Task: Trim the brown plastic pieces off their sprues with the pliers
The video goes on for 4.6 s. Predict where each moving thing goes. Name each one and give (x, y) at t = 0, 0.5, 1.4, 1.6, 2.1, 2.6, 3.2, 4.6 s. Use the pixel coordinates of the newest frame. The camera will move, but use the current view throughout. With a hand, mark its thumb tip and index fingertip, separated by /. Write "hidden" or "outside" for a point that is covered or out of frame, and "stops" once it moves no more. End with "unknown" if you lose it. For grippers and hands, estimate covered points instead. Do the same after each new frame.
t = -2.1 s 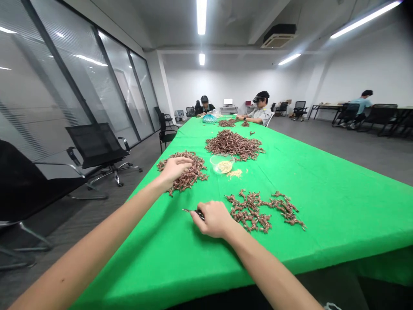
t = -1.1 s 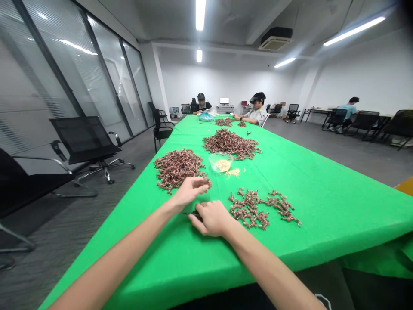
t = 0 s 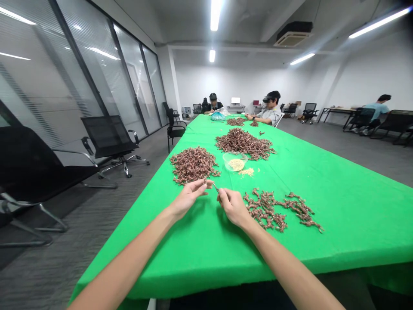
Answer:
black-handled pliers: (219, 194) (219, 194) (221, 192) (220, 193) (220, 194) (220, 194) (221, 194) (228, 189)
left hand: (208, 186)/(213, 184) (211, 188)/(213, 187) (210, 190)/(209, 184) (210, 191)/(209, 185) (210, 191)/(210, 185) (211, 192)/(211, 187) (207, 186)/(212, 188) (209, 196)/(208, 188)
right hand: (220, 190)/(219, 203) (218, 192)/(217, 203) (217, 193)/(223, 193) (216, 194)/(224, 194) stops

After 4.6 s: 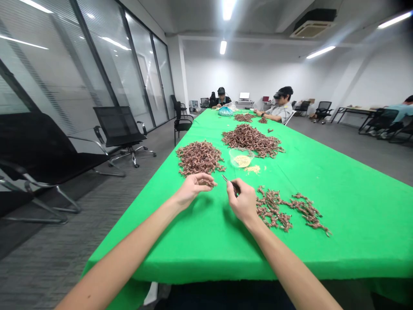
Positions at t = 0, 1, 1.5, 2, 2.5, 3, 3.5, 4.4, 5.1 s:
brown plastic piece on sprue: (211, 183) (194, 147) hidden hidden hidden hidden hidden hidden hidden
left hand: (213, 190)/(213, 181) (199, 152)/(199, 148) unknown
right hand: (228, 183)/(230, 191) (227, 185)/(229, 193) (232, 191)/(229, 188) (229, 192)/(226, 190) (231, 187)/(230, 191) (235, 181)/(233, 190) (237, 178)/(234, 188) (235, 179)/(232, 189) (233, 180)/(232, 190)

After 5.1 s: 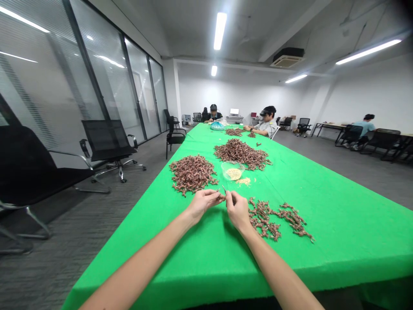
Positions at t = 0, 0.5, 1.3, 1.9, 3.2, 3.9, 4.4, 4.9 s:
brown plastic piece on sprue: (221, 198) (220, 196) (218, 190) (218, 193) (216, 194) (219, 193) stops

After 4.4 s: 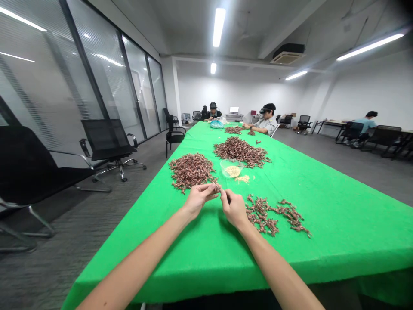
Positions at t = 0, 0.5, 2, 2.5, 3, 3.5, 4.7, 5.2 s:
left hand: (216, 186)/(219, 186) (216, 185)/(220, 185) (218, 188)/(220, 187) (218, 189)/(220, 185) (218, 190)/(221, 186) (219, 191)/(220, 186) (219, 193)/(217, 188) (220, 194)/(218, 187)

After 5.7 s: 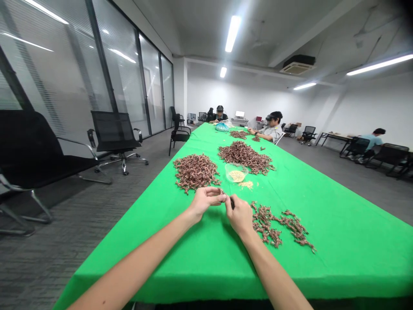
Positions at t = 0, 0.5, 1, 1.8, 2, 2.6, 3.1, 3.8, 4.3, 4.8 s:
brown plastic piece on sprue: (221, 193) (221, 194) (220, 193) (220, 195) (220, 195) (220, 192) (221, 193) (221, 193) (217, 201) (216, 201)

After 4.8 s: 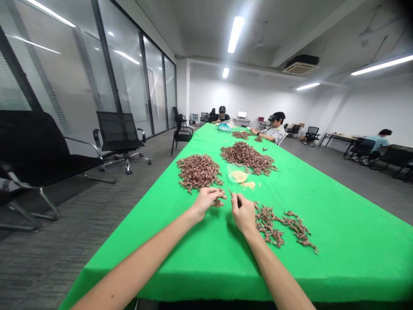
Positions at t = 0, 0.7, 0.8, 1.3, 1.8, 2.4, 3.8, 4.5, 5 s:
black-handled pliers: (237, 200) (235, 201) (235, 201) (234, 201) (232, 201) (246, 195) (327, 218) (321, 224) (248, 180)
brown plastic piece on sprue: (219, 201) (215, 196) (209, 190) (205, 188) (211, 191) (204, 186) hidden hidden hidden
brown plastic piece on sprue: hidden hidden hidden hidden hidden hidden hidden (255, 198) (218, 191)
left hand: (225, 194)/(226, 195) (220, 193)/(219, 193) (217, 192)/(216, 191) (210, 189)/(211, 186) (213, 194)/(217, 191) (209, 186)/(211, 184) (211, 166)/(204, 158) (254, 201)/(255, 200) (223, 189)/(221, 187)
right hand: (234, 195)/(233, 205) (231, 197)/(232, 206) (231, 197)/(232, 206) (229, 197)/(230, 205) (228, 198)/(228, 206) (245, 189)/(238, 191) (338, 216)/(315, 213) (331, 221)/(310, 217) (252, 177)/(242, 183)

